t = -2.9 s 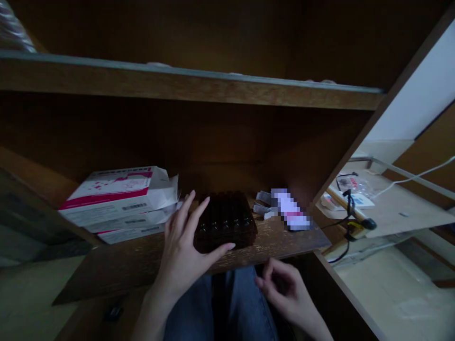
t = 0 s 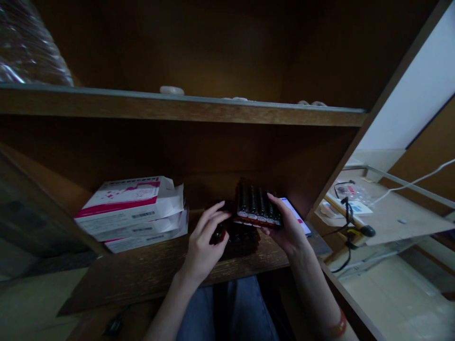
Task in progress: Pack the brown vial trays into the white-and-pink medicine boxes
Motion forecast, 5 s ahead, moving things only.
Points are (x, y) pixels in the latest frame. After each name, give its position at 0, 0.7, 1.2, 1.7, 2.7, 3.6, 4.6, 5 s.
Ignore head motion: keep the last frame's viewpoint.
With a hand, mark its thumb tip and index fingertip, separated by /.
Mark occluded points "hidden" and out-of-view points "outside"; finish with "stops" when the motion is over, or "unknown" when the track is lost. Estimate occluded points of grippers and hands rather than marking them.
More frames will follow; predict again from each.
stack of brown vial trays: (255, 207) (251, 213) (242, 211) (244, 199) (234, 205) (233, 206) (237, 206) (240, 205)
left hand: (224, 228)/(232, 216) (216, 230)/(207, 216) (228, 222)/(214, 205) (241, 221)/(221, 192) (236, 222)/(215, 199) (238, 227)/(220, 198) (237, 228)/(231, 198) (241, 237)/(237, 199)

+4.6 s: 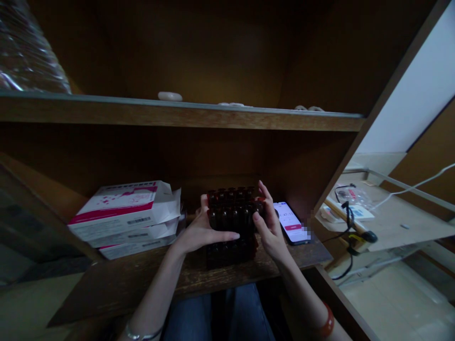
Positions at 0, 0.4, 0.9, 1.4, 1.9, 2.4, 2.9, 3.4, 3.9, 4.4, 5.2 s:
left hand: (235, 235)/(228, 204) (238, 245)/(234, 205) (232, 226)/(219, 202) (232, 226)/(221, 211) (219, 209)/(222, 197) (226, 233)/(222, 201) (222, 230)/(220, 203) (221, 216)/(210, 187) (237, 232)/(219, 196) unknown
right hand: (252, 215)/(251, 202) (258, 215)/(256, 198) (241, 224)/(250, 190) (236, 230)/(242, 207) (245, 204)/(242, 203) (247, 233)/(248, 198) (284, 194)/(249, 199) (252, 211)/(250, 206) (244, 231)/(248, 197) (264, 203)/(249, 192) (246, 212)/(247, 198)

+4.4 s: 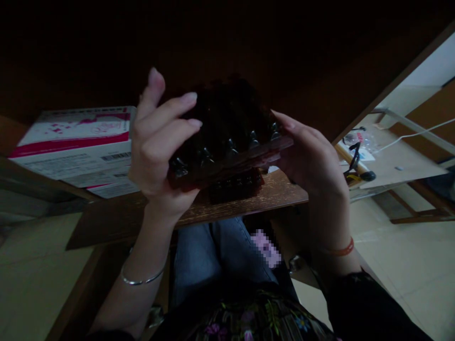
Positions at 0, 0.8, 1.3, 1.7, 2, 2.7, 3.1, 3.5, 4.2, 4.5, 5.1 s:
stack of brown vial trays: (226, 135) (228, 133) (213, 134) (212, 141) (208, 143) (217, 152) (219, 149) (237, 172) (263, 156) (267, 144) (270, 126)
white-and-pink medicine box: (80, 140) (80, 140) (80, 140) (80, 140) (80, 140) (80, 140) (80, 140) (80, 140) (80, 140) (82, 133) (116, 139)
white paper strip: hidden hidden (270, 152) (268, 153) (269, 152) (239, 154) (246, 167) (255, 192) (269, 180) (276, 167) (283, 147)
right hand: (283, 120)/(257, 111) (254, 137)/(253, 123) (278, 151)/(268, 147) (271, 159)/(266, 161) (275, 151)/(271, 152) (246, 142)/(269, 103) (243, 165)/(244, 146) (236, 206)/(239, 154) (243, 185)/(261, 150) (250, 167)/(263, 145) (258, 138)/(272, 131)

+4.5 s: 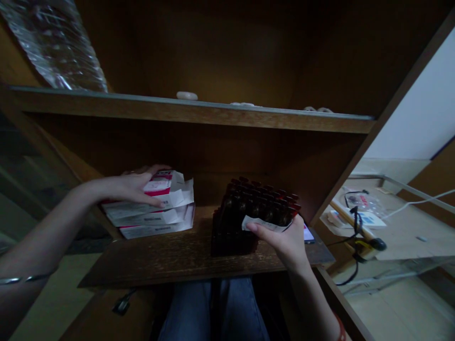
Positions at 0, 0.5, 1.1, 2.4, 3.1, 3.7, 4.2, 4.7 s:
stack of brown vial trays: (260, 207) (260, 197) (257, 207) (251, 197) (241, 191) hidden hidden hidden
white-and-pink medicine box: (148, 190) (169, 199) (183, 203) (200, 213) (202, 207) (206, 210) (219, 215) (227, 206)
white paper strip: (267, 225) (269, 212) (260, 223) (257, 218) (247, 206) hidden hidden hidden
left hand: (164, 188)/(170, 167) (192, 220)/(211, 186) (205, 220)/(232, 189) (230, 229)/(240, 197) (230, 220)/(238, 184) (227, 226)/(233, 180) (235, 227)/(246, 193) (243, 219)/(258, 184)
right hand: (246, 224)/(259, 208) (251, 206)/(264, 199) (240, 218)/(253, 201) (262, 207)/(273, 181) (257, 209)/(261, 194) (252, 222)/(285, 184) (253, 221)/(258, 187) (243, 217)/(257, 184)

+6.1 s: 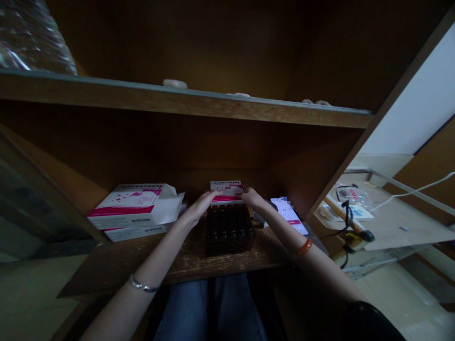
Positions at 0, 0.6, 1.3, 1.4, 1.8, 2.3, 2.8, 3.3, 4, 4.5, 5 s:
stack of brown vial trays: (229, 226) (229, 230) (228, 222) (227, 221) (229, 213) (229, 217) (221, 221) (243, 220) (238, 232) (231, 224) (220, 207)
left hand: (223, 191)/(225, 193) (223, 249)/(228, 213) (225, 233)/(222, 208) (225, 232)/(222, 207) (219, 224)/(217, 200) (222, 214)/(224, 206) (207, 209)/(208, 218) (208, 236)/(207, 191) (209, 227)/(213, 199) (221, 227)/(224, 202) (227, 210)/(218, 201)

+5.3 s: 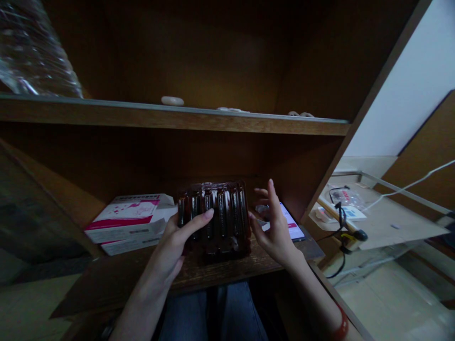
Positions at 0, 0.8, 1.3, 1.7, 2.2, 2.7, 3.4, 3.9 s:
stack of brown vial trays: (213, 213) (239, 218) (229, 223) (214, 221) (213, 225) (212, 228) (229, 219) (242, 211)
white paper strip: hidden hidden hidden (261, 218) (260, 206) (223, 223) (242, 227) (259, 216)
left hand: (214, 212)/(213, 208) (224, 236)/(220, 202) (229, 231)/(219, 216) (213, 224)/(206, 215) (211, 225)/(207, 224) (207, 230)/(202, 228) (221, 245)/(208, 202) unknown
right hand: (253, 216)/(264, 184) (237, 232)/(242, 211) (252, 211)/(243, 202) (267, 221)/(260, 224) (267, 204)/(262, 206) (228, 215)/(239, 210) (227, 226)/(230, 215) (246, 210)/(244, 206)

